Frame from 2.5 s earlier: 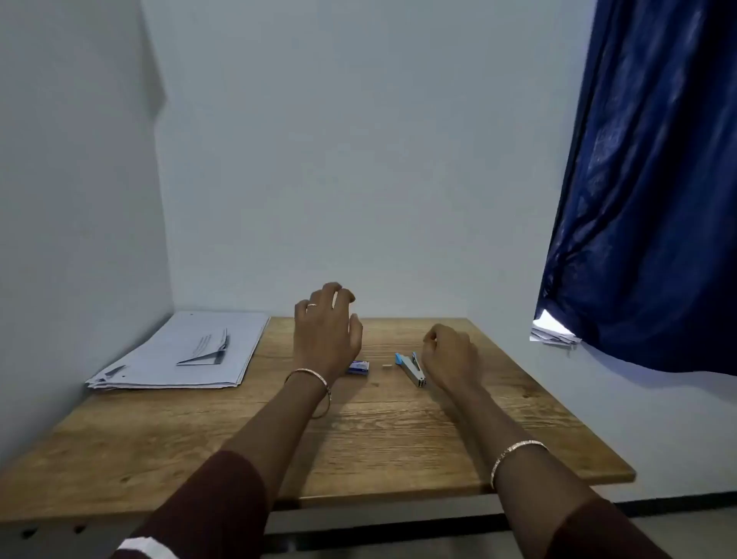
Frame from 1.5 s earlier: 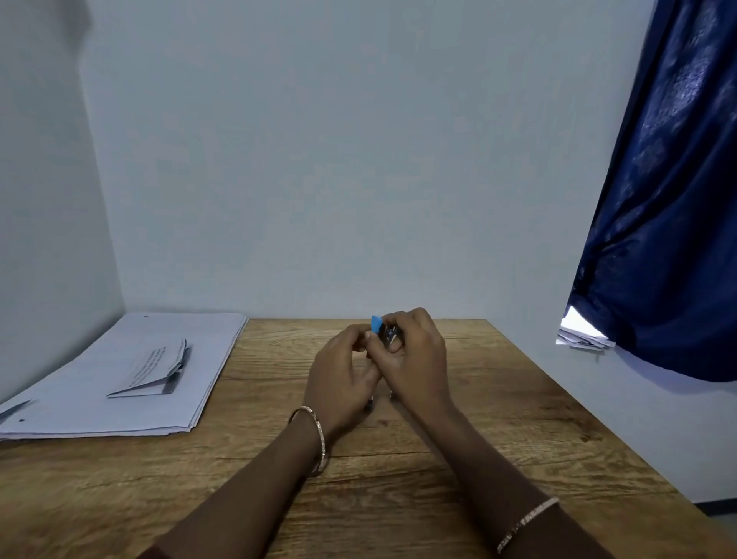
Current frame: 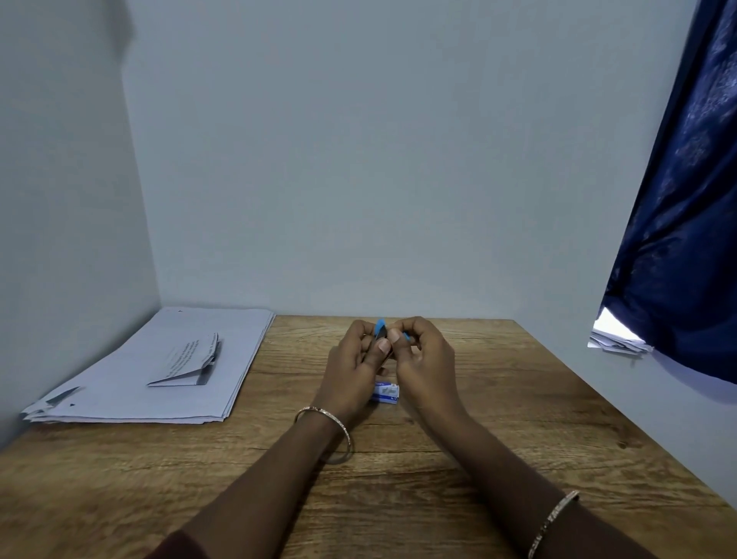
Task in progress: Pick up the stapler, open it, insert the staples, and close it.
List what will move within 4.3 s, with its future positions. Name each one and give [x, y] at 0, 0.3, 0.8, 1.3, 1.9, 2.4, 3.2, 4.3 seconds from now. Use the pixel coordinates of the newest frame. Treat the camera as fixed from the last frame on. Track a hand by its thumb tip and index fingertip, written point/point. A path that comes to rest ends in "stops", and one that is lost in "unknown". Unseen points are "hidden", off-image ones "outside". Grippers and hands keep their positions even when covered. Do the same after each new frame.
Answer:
small metal stapler with blue tips: [388, 335] [369, 348] [331, 332] [362, 343] [345, 389] [355, 389] [366, 396] [351, 384]
left hand: [386, 334]/[386, 340] [358, 316]/[363, 324] [313, 291]/[316, 297] [376, 339]/[382, 338] [377, 337]/[395, 370] [367, 328]/[392, 345] [362, 332]/[391, 345] [365, 312]/[381, 338]
right hand: [395, 331]/[391, 333] [393, 328]/[389, 333] [376, 357]/[371, 343] [400, 344]/[405, 317] [386, 340]/[391, 317] [375, 338]/[372, 325] [369, 349]/[364, 347] [363, 351]/[380, 340]

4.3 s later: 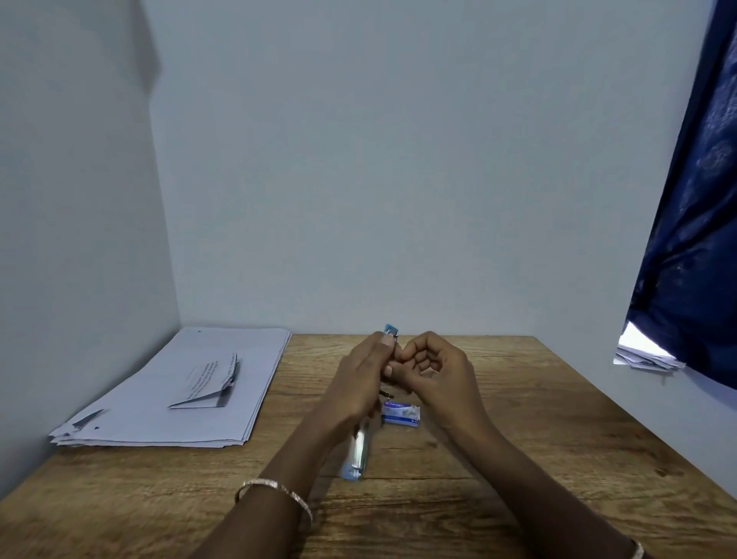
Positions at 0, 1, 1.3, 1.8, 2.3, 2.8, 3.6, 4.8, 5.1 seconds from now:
small metal stapler with blue tips: [371, 406] [369, 410] [369, 420] [367, 427] [354, 417] [348, 414] [340, 412] [350, 417] [349, 417]
small blue staple box: [401, 414] [401, 414] [401, 414] [401, 414] [401, 414] [401, 414] [400, 405] [388, 365] [387, 363]
left hand: [384, 332]/[401, 358] [375, 346]/[392, 360] [378, 340]/[397, 376] [386, 361]/[406, 387] [361, 352]/[370, 366] [351, 353]/[361, 363] [360, 356]/[363, 362] [370, 358]/[372, 371] [370, 357]/[371, 371]
right hand: [382, 371]/[400, 361] [373, 385]/[373, 372] [370, 394]/[373, 390] [378, 402]/[383, 404] [414, 373]/[419, 373] [440, 398]/[428, 397] [391, 406]/[394, 391] [395, 381]/[402, 353] [398, 375]/[401, 355]

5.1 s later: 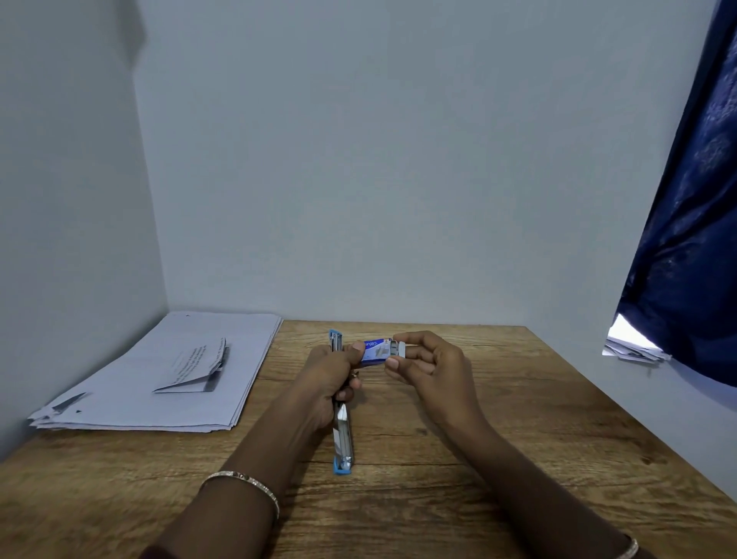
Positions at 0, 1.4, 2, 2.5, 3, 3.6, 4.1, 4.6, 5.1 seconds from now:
small metal stapler with blue tips: [340, 403] [334, 401] [336, 410] [335, 413] [334, 415] [332, 408] [337, 410] [339, 407] [355, 407]
small blue staple box: [379, 350] [372, 360] [376, 377] [377, 379] [376, 380] [374, 365] [379, 370] [396, 392] [404, 395]
left hand: [362, 344]/[363, 358] [359, 347]/[357, 358] [366, 362]/[357, 369] [366, 371]/[358, 381] [365, 370]/[358, 383] [358, 357]/[350, 368] [373, 360]/[365, 373] [337, 335]/[364, 364] [358, 337]/[371, 359]
right hand: [390, 362]/[393, 342] [394, 358]/[393, 359] [394, 372]/[393, 376] [400, 357]/[400, 359] [391, 371]/[387, 367] [395, 372]/[396, 353] [386, 378]/[387, 346] [401, 404]/[403, 375] [403, 361]/[404, 354]

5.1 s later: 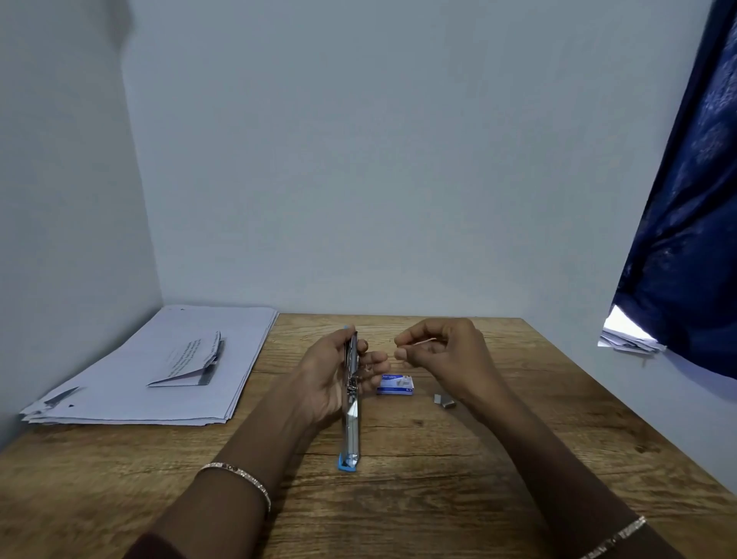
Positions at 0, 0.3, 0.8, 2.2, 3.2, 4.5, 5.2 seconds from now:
small metal stapler with blue tips: [351, 399] [366, 402] [370, 403] [374, 429] [373, 405] [368, 401] [361, 400]
left hand: [354, 330]/[366, 351] [364, 330]/[406, 346] [365, 334]/[405, 353] [389, 368]/[418, 384] [377, 337]/[415, 351] [366, 336]/[405, 355] [365, 333]/[401, 342]
right hand: [399, 353]/[399, 345] [386, 353]/[386, 342] [385, 360]/[383, 348] [381, 383]/[381, 376] [392, 325]/[376, 354] [375, 352]/[366, 350] [369, 354]/[368, 339]

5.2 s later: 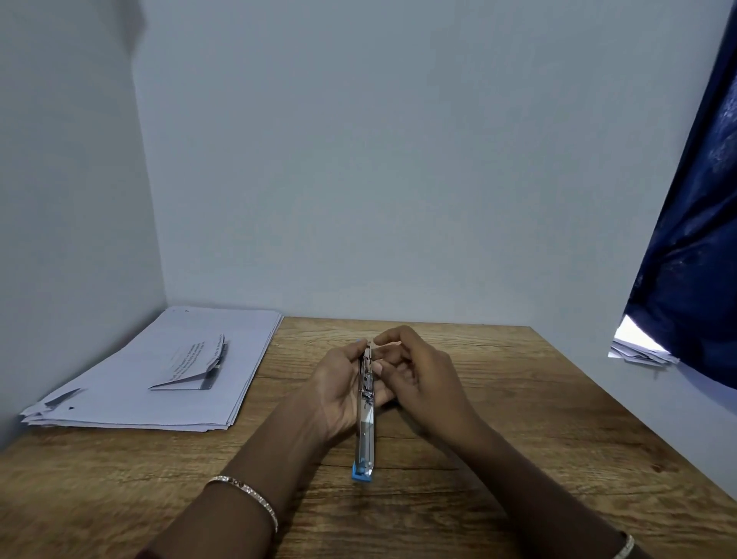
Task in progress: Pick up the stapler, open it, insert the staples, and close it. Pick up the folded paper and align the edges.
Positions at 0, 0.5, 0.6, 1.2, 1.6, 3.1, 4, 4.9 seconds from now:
small metal stapler with blue tips: [366, 409] [366, 402] [365, 399] [372, 343] [383, 333] [367, 382] [348, 423] hidden
folded printed paper: [193, 365] [193, 365] [193, 365] hidden hidden hidden [204, 368] [308, 451]
left hand: [371, 340]/[409, 351] [357, 335]/[402, 346] [353, 333]/[394, 340] [366, 324]/[401, 317] [408, 328]/[408, 312] [211, 334]/[210, 334] [216, 369]/[169, 377] [299, 438]/[316, 427]
right hand: [375, 363]/[375, 347] [414, 370]/[392, 345] [400, 386]/[379, 354] [369, 355]/[377, 344] [378, 351]/[366, 329] [360, 404]/[357, 392] [342, 393]/[342, 373] [329, 425]/[349, 354]

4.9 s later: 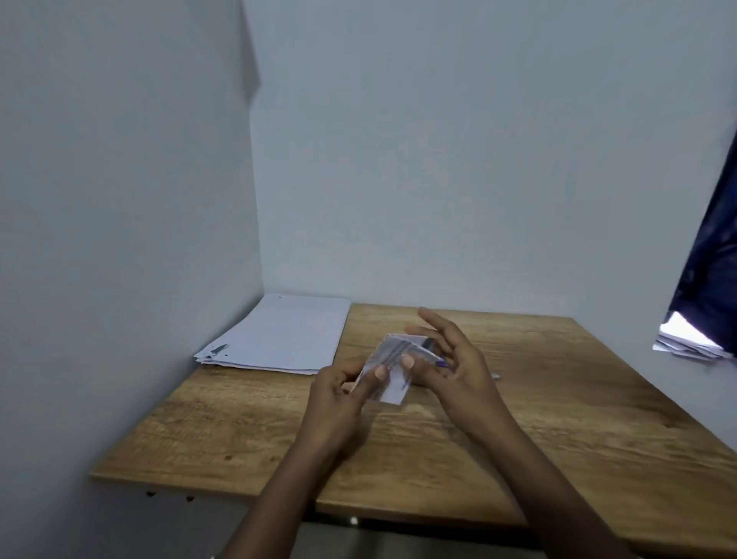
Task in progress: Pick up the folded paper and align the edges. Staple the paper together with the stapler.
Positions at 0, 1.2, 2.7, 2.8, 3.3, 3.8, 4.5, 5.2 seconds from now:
folded printed paper: [394, 365] [429, 434] [429, 412] [426, 412] [420, 404] [408, 415] [406, 415] [377, 366]
left hand: [384, 366]/[394, 362] [408, 428]/[400, 415] [411, 428]/[401, 448] [407, 427]/[398, 449] [406, 420]/[402, 440] [410, 411]/[408, 416] [398, 405]/[403, 413] [366, 362]/[366, 366]
right hand: [404, 357]/[415, 315] [434, 424]/[438, 417] [429, 402]/[429, 385] [427, 395]/[416, 396] [422, 413]/[417, 398] [426, 396]/[409, 413] [414, 375]/[404, 396] [402, 378]/[407, 376]

